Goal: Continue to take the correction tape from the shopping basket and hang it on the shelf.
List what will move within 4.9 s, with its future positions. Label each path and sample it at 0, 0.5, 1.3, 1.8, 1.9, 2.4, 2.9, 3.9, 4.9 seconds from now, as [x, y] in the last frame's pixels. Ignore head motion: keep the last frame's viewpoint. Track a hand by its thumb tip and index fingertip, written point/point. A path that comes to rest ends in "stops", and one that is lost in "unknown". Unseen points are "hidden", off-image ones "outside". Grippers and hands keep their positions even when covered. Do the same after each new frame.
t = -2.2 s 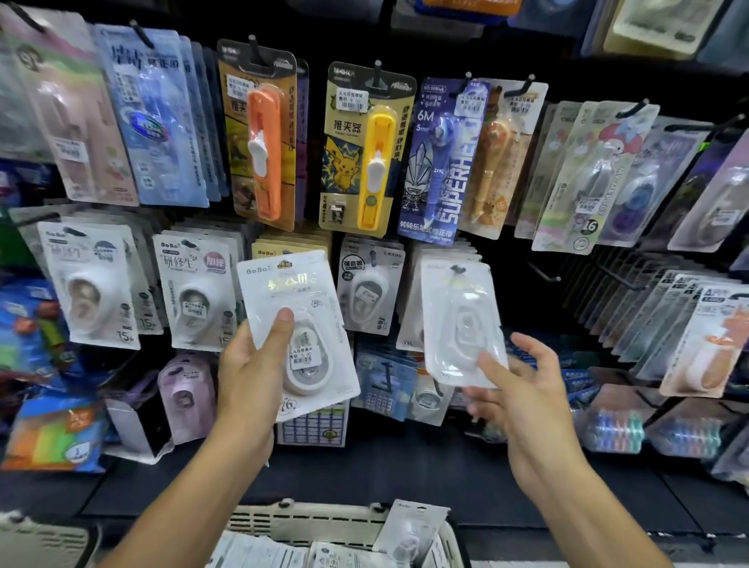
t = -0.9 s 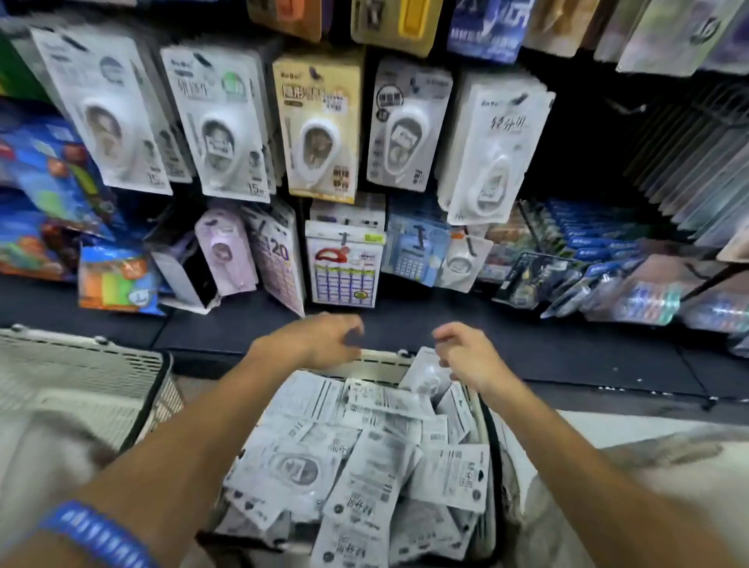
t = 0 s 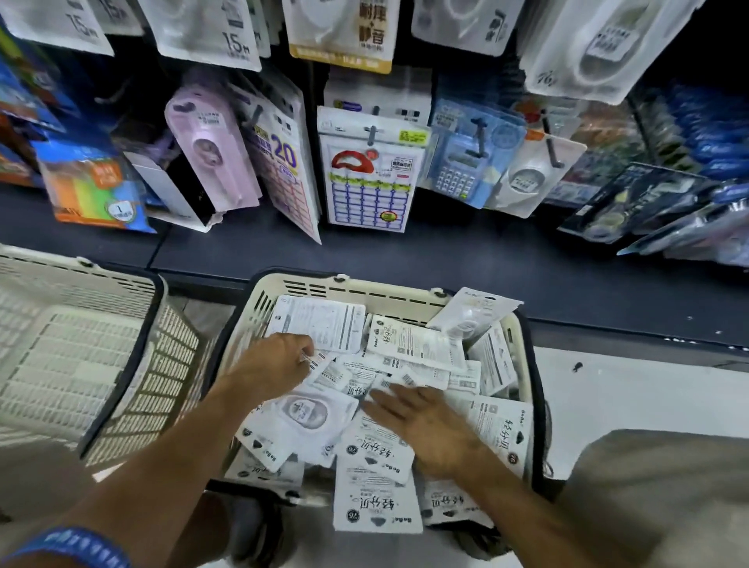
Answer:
white correction tape pack: hidden hidden hidden hidden hidden hidden hidden [493, 359] [687, 6]
white correction tape pack: hidden hidden hidden hidden hidden [335, 333] [316, 338] [444, 311] outside
left hand: [305, 361]/[311, 355] [372, 312]/[385, 331] [325, 360]/[318, 330] [305, 357]/[302, 327] [299, 349]/[293, 317] [352, 318]/[343, 319] [336, 326]/[310, 320] [410, 262]/[424, 278] outside
right hand: [406, 429]/[364, 388] [421, 392]/[405, 361] [437, 390]/[417, 336] [362, 413]/[343, 384] [369, 394]/[365, 373] [350, 324]/[348, 340] [408, 367]/[414, 325] [458, 306]/[447, 303] outside

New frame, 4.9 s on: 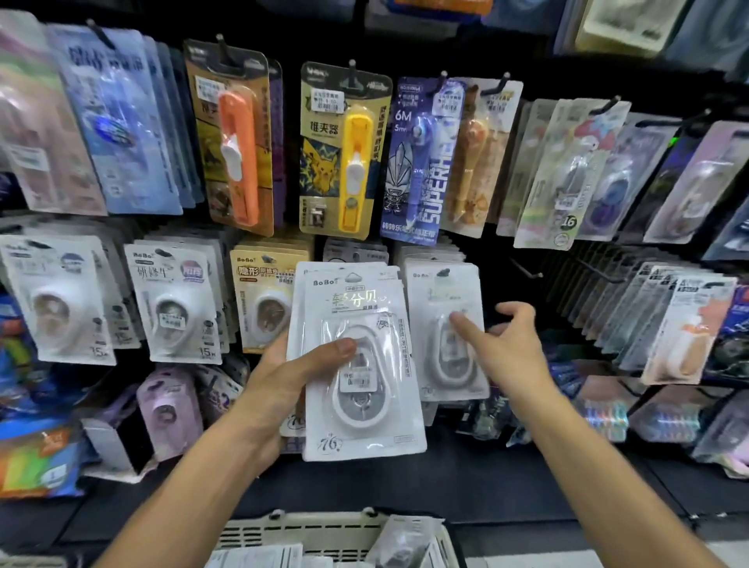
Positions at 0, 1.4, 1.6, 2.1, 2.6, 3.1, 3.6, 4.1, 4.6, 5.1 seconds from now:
white correction tape pack: [360, 367] [465, 317] [457, 329] [460, 329] [427, 300] hidden hidden hidden hidden hidden
white correction tape pack: hidden [318, 350] [316, 350] [313, 348] [340, 363] [455, 327] [442, 331] [465, 325] [450, 316] [436, 300]
white correction tape pack: hidden [343, 381] [341, 381] [336, 378] [352, 387] [338, 375] [336, 376] [333, 370] [333, 371] [380, 373]
left hand: [352, 356]/[349, 321] [338, 342]/[327, 325] [338, 340]/[322, 321] [334, 338]/[316, 318] [365, 363]/[342, 330] [348, 363]/[332, 324] [351, 360]/[331, 324] [348, 359]/[330, 322] [350, 358]/[328, 322] [368, 367]/[352, 327]
right hand: [456, 314]/[484, 316] [489, 325]/[490, 324] [482, 334]/[482, 332] [483, 332]/[494, 324] [397, 370]/[403, 348] [475, 331]/[495, 311] [453, 353]/[456, 354] [480, 336]/[502, 329] [464, 347]/[473, 320] [388, 382]/[396, 344]

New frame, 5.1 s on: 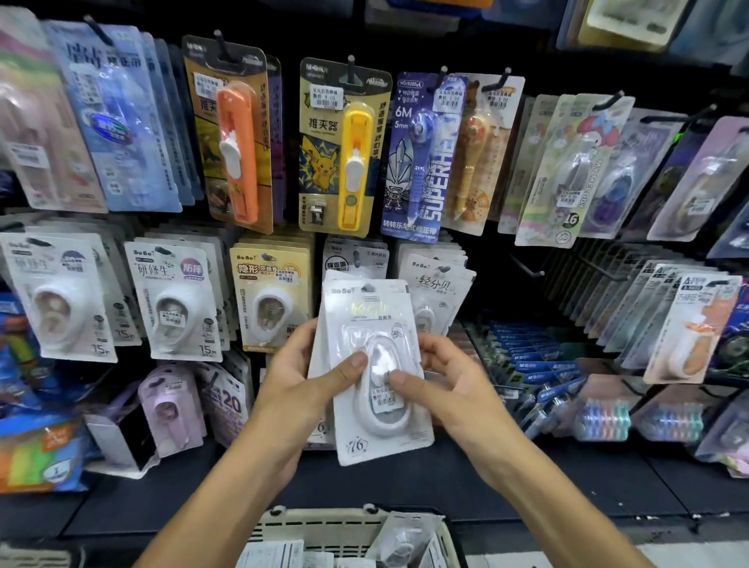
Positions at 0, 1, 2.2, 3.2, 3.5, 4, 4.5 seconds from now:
white correction tape pack: [378, 371] [434, 319] [421, 280] hidden hidden hidden hidden
white correction tape pack: [331, 351] [327, 352] [456, 338] [434, 298] stops
left hand: [366, 365]/[351, 325] [331, 345]/[323, 320] [323, 359]/[305, 297] [319, 438]/[318, 391] outside outside outside
right hand: [386, 380]/[395, 342] [435, 321]/[447, 314] [481, 327]/[468, 316] [451, 376]/[454, 364] outside outside outside

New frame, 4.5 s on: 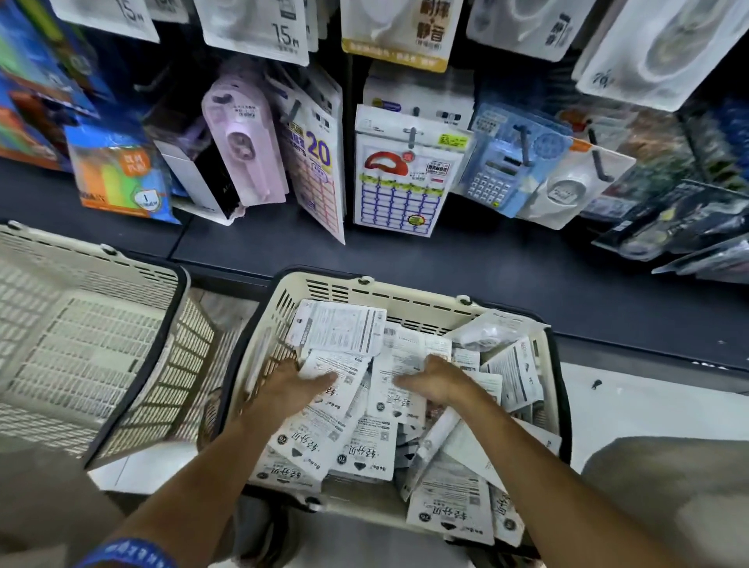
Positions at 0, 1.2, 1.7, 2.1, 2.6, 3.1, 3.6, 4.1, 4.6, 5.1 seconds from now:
white correction tape pack: hidden hidden hidden hidden [348, 320] [447, 252] outside outside outside hidden
white correction tape pack: hidden hidden hidden hidden hidden [412, 325] [541, 70] outside outside outside
white correction tape pack: hidden hidden hidden hidden hidden [357, 291] [435, 106] outside outside outside
left hand: [341, 372]/[304, 370] [360, 369]/[343, 376] [344, 352]/[323, 343] [321, 332]/[319, 338] [297, 294]/[313, 316] [412, 332]/[391, 251] [489, 199]/[464, 73] outside outside outside
right hand: [390, 377]/[421, 362] [397, 371]/[387, 365] [375, 381]/[385, 319] [350, 356]/[347, 329] [337, 357]/[345, 323] [427, 280]/[417, 254] [712, 161]/[679, 132] outside outside outside

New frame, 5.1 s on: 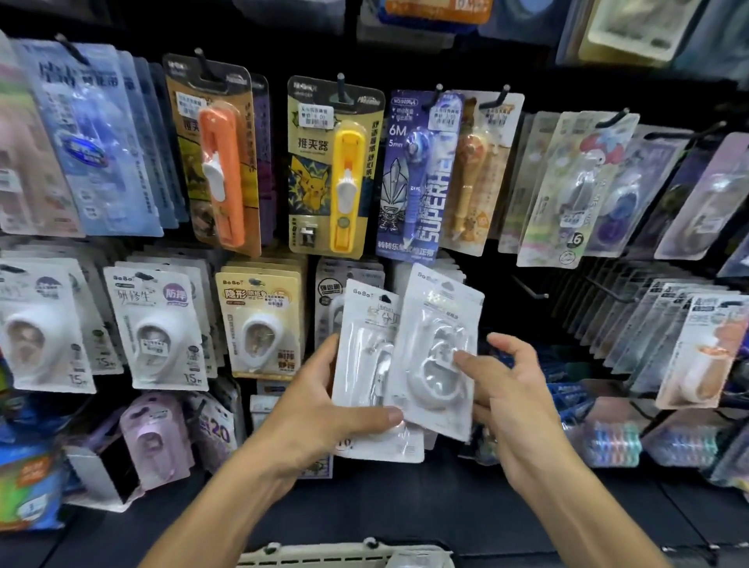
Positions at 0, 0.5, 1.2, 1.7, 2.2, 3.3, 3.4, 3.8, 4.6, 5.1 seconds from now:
cream shopping basket with correction tapes: [339, 557] [339, 557] [339, 557] [339, 557] [339, 557] outside outside outside outside outside
white correction tape pack: [435, 351] [451, 378] [456, 318] hidden hidden hidden hidden hidden hidden hidden
white correction tape pack: [377, 370] [355, 348] [396, 373] [449, 363] [428, 341] [440, 354] stops
left hand: [401, 424]/[380, 344] [368, 384]/[349, 331] [405, 397]/[392, 361] [329, 382]/[311, 321] [334, 394]/[317, 326] outside outside outside outside outside
right hand: [462, 350]/[482, 332] [473, 367]/[462, 352] [403, 375]/[422, 327] [449, 357]/[467, 304] [428, 387]/[408, 330] outside outside outside outside outside

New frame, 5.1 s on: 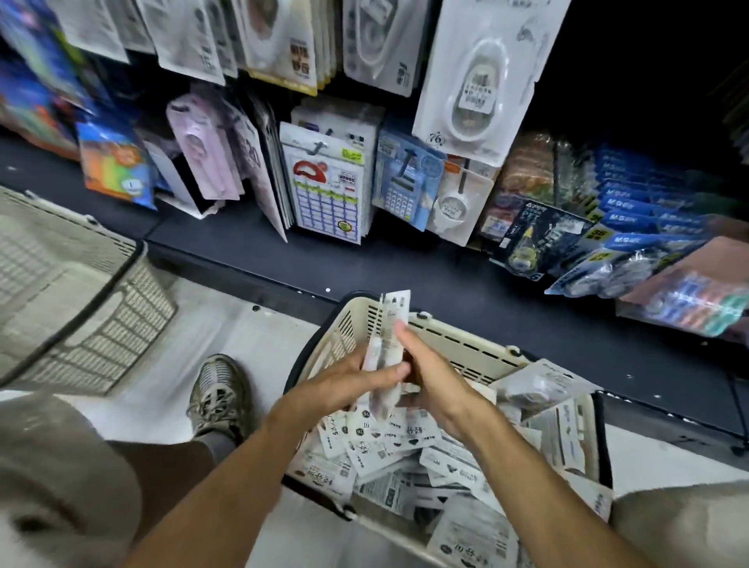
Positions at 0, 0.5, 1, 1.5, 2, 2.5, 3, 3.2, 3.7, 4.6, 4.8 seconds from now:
white correction tape pack: hidden hidden [402, 358] [540, 278] [542, 0] [609, 3] [646, 60] [719, 68] [700, 76] hidden hidden
white correction tape pack: hidden hidden hidden hidden hidden hidden outside outside outside [739, 37] [711, 71]
white correction tape pack: [386, 355] [345, 351] [343, 351] [440, 323] hidden hidden hidden hidden hidden outside outside
left hand: [413, 363]/[407, 349] [361, 383]/[353, 357] [349, 365]/[334, 331] [445, 289]/[464, 303] [596, 31]/outside [668, 21]/[629, 5] outside/[663, 24] [632, 8]/outside [594, 32]/outside [565, 14]/outside [564, 2]/outside
right hand: [386, 325]/[366, 337] [399, 392]/[399, 360] [425, 369]/[423, 358] [572, 294]/[548, 275] outside/[731, 23] [733, 17]/[723, 49] [667, 66]/[633, 68] outside/[744, 39] outside [741, 77]/outside [711, 108]/outside

